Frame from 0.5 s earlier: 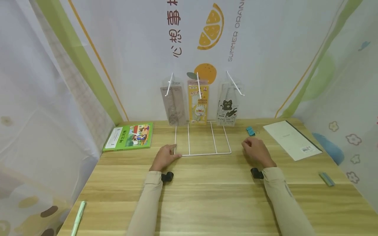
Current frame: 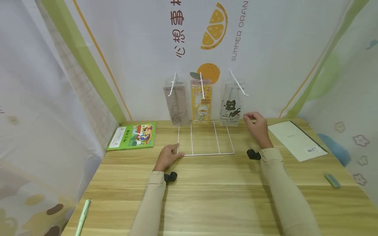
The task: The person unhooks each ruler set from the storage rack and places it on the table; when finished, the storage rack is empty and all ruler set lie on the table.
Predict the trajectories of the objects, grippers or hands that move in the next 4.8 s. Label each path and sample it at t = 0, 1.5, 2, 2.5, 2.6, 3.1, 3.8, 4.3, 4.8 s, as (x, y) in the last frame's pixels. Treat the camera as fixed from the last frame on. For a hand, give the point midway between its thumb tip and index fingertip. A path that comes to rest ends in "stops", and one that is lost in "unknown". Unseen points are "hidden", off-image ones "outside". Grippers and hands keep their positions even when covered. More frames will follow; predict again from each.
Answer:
black cat ruler set: (231, 104) (236, 118) (240, 128) (244, 133) (246, 135) (257, 160) (262, 188) (262, 191) (262, 191)
right hand: (245, 116) (244, 110) (248, 119) (254, 123) (256, 125) (264, 145) (263, 172) (262, 177) (261, 176)

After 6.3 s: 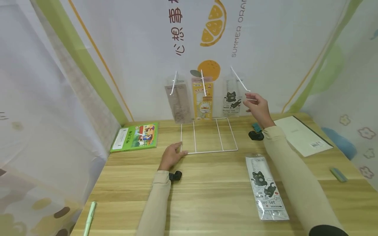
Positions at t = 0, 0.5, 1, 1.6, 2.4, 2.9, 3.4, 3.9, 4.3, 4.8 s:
black cat ruler set: (232, 98) (231, 98) (234, 103) (237, 114) (246, 127) (251, 129) (243, 151) (237, 181) (239, 185) (239, 187)
right hand: (245, 97) (239, 92) (240, 93) (244, 105) (254, 118) (259, 119) (250, 138) (239, 166) (239, 171) (240, 173)

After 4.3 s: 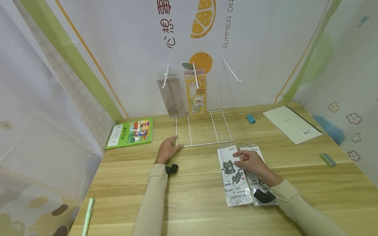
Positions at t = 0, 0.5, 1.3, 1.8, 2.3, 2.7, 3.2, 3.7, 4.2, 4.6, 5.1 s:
yellow duck ruler set: (196, 92) (196, 92) (196, 92) (196, 92) (196, 93) (196, 100) (199, 108) (203, 120) (205, 125) (206, 138) (210, 171)
right hand: (234, 161) (235, 163) (224, 130) (209, 100) (201, 88) (200, 90) (202, 97) (206, 108) (208, 111) (209, 122) (209, 152)

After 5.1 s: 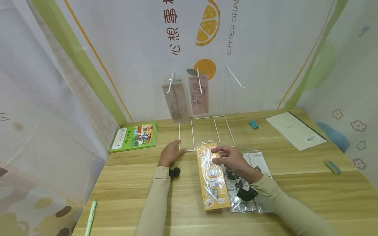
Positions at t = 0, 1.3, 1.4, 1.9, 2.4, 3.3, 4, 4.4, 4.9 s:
yellow duck ruler set: (213, 176) (214, 182) stops
pink ruler set: (199, 95) (199, 95) (199, 95) (199, 95) (195, 93) (195, 107) (201, 123) (203, 128) (199, 165)
right hand: (212, 157) (213, 155) (213, 146) (208, 100) (202, 89) (202, 94) (208, 110) (210, 113) (201, 145)

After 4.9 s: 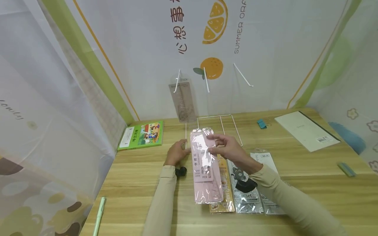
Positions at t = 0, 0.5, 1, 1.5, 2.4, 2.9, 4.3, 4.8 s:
pink ruler set: (206, 165) (201, 186) (197, 185) stops
gray-brown ruler set: (183, 101) (183, 101) (183, 101) (183, 101) (183, 101) (183, 101) (184, 103) (182, 116)
right hand: (208, 145) (201, 165) (198, 166) (215, 137) (239, 136) (239, 142) stops

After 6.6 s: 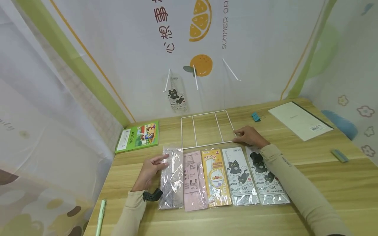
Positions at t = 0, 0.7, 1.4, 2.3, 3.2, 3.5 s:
black cat ruler set: (175, 95) (175, 95) (175, 95) (173, 91) (172, 104) (170, 109)
left hand: (167, 161) (167, 167) (160, 130) (169, 91) (168, 96) (166, 100)

